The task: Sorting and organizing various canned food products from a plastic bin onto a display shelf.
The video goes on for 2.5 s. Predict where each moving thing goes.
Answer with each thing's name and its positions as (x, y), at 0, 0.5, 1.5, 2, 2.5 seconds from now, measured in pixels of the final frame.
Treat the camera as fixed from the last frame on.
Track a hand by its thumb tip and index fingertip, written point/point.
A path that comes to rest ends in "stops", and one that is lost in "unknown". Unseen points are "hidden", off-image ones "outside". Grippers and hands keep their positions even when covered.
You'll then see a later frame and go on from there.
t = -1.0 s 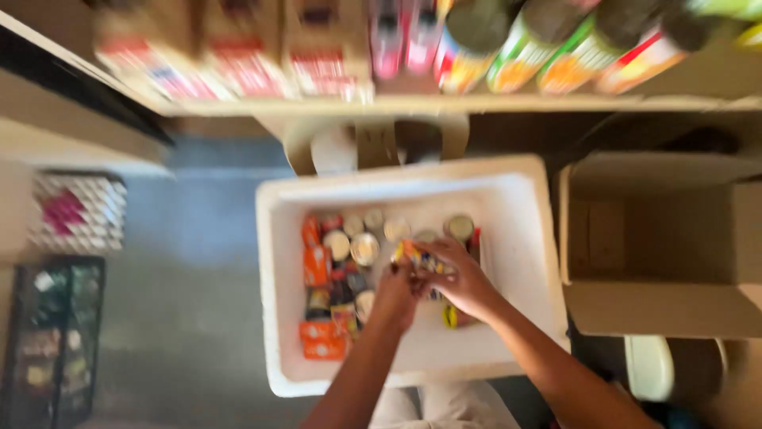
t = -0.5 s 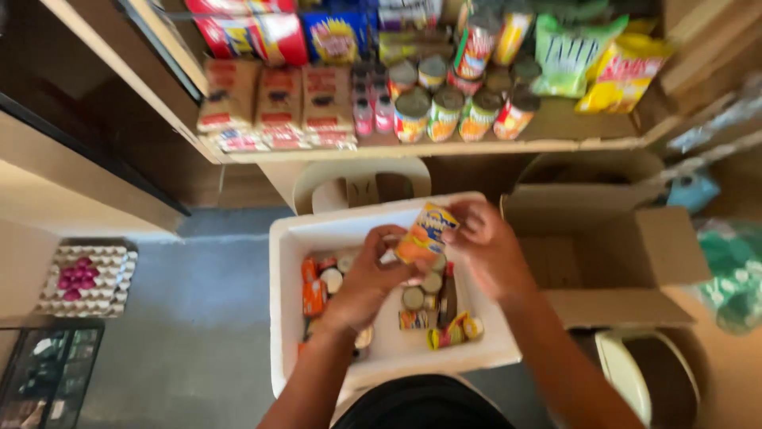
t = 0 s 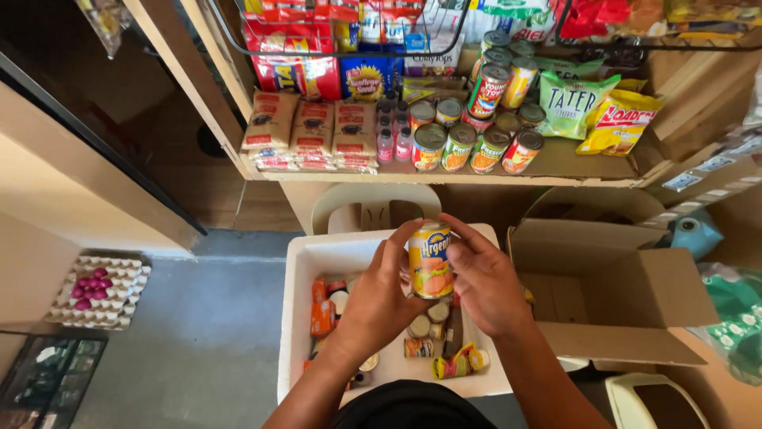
left hand: (443, 298)/(415, 222) (428, 307)/(410, 222) (410, 289)/(411, 229) (419, 301)/(424, 240) (418, 282)/(406, 227)
right hand: (455, 249)/(441, 219) (454, 267)/(443, 223) (451, 277)/(445, 234) (447, 298)/(450, 242) (440, 279)/(436, 239)

